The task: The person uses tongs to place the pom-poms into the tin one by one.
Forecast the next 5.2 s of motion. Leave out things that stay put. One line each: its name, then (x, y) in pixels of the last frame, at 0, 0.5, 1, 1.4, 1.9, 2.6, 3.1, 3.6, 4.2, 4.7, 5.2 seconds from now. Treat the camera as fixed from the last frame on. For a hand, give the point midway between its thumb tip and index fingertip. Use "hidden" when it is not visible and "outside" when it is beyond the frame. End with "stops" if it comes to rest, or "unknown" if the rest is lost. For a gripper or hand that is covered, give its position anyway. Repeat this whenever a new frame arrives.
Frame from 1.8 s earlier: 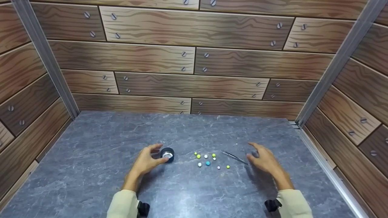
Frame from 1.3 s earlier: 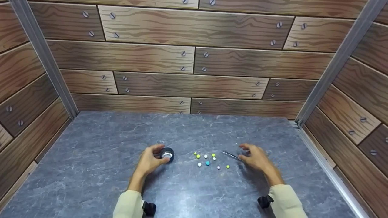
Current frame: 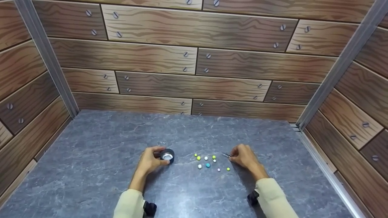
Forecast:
metal tweezers: (229, 156) (230, 152) (232, 154) (236, 163) (239, 166) (237, 166) (235, 165) (228, 162) (208, 154) (194, 152) (187, 151)
small yellow pom-pom: (228, 169) (228, 169) (228, 169) (228, 169) (228, 169) (228, 169) (225, 167) (218, 163) (199, 156) (185, 154) (177, 153)
right hand: (235, 160) (236, 156) (236, 157) (241, 164) (242, 168) (241, 168) (240, 167) (233, 162) (215, 155) (201, 153) (193, 152)

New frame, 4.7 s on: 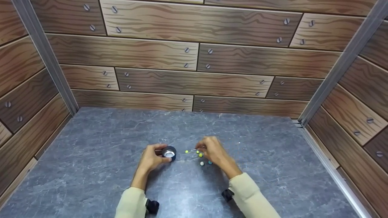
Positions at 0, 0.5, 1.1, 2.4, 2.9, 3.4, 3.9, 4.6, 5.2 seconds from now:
metal tweezers: (196, 150) (188, 148) (180, 149) (201, 148) (209, 151) (210, 152) (210, 152) (205, 149) (191, 148)
small yellow pom-pom: (187, 151) (179, 150) (171, 152) hidden hidden hidden hidden hidden hidden
yellow pom-pom: (201, 155) (201, 155) (201, 155) (201, 155) (201, 155) (201, 155) (201, 155) (195, 151) (182, 150)
right hand: (203, 150) (195, 149) (187, 150) (206, 149) (216, 152) (216, 154) (216, 154) (210, 151) (198, 150)

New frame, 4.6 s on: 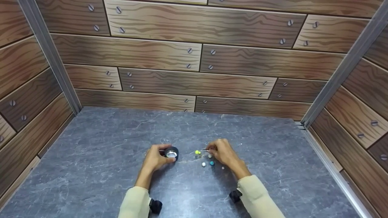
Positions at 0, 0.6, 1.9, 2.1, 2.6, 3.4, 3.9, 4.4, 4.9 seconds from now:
metal tweezers: (207, 150) (193, 149) (189, 150) (194, 148) (206, 147) (219, 152) (219, 154) stops
yellow pom-pom: (197, 152) (184, 151) (169, 155) stops
right hand: (212, 151) (200, 151) (196, 151) (200, 150) (211, 149) (225, 153) (225, 156) stops

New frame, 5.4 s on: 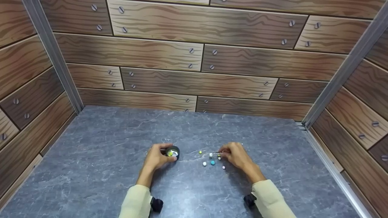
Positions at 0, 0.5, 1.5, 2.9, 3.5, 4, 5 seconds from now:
metal tweezers: (219, 153) (217, 151) (200, 150) (187, 150) (201, 148) (213, 150) (227, 153)
white pom-pom: (210, 154) (209, 152) (191, 151) (175, 154) hidden hidden hidden
right hand: (225, 155) (223, 153) (206, 151) (194, 151) (207, 150) (218, 151) (231, 155)

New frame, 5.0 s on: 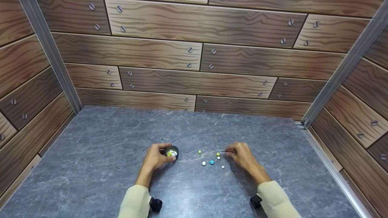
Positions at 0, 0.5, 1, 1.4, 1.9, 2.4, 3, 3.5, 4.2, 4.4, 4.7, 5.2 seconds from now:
metal tweezers: (227, 153) (227, 153) (228, 153) (227, 152) (222, 150) (214, 149) (204, 148) (194, 148) (185, 148) (185, 149) (186, 148) (198, 146)
yellow pom-pom: (218, 154) (218, 154) (218, 154) (218, 154) (213, 151) (205, 150) (196, 149) (185, 149) (176, 150) stops
right hand: (231, 154) (232, 155) (232, 155) (232, 155) (228, 152) (220, 151) (211, 150) (201, 149) (191, 150) (191, 150) (193, 149) (204, 148)

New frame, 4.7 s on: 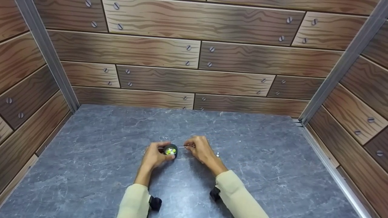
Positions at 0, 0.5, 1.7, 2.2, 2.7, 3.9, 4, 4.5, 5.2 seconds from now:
metal tweezers: (185, 147) (197, 144) (212, 157) (212, 159) (212, 159) (201, 154) (199, 152) (188, 150) (182, 148)
white pom-pom: (203, 162) (203, 162) (203, 162) (203, 162) (203, 162) (192, 156) (189, 154) (179, 151) (172, 150)
right hand: (192, 148) (203, 146) (217, 159) (218, 160) (218, 161) (208, 155) (206, 154) (196, 151) (188, 150)

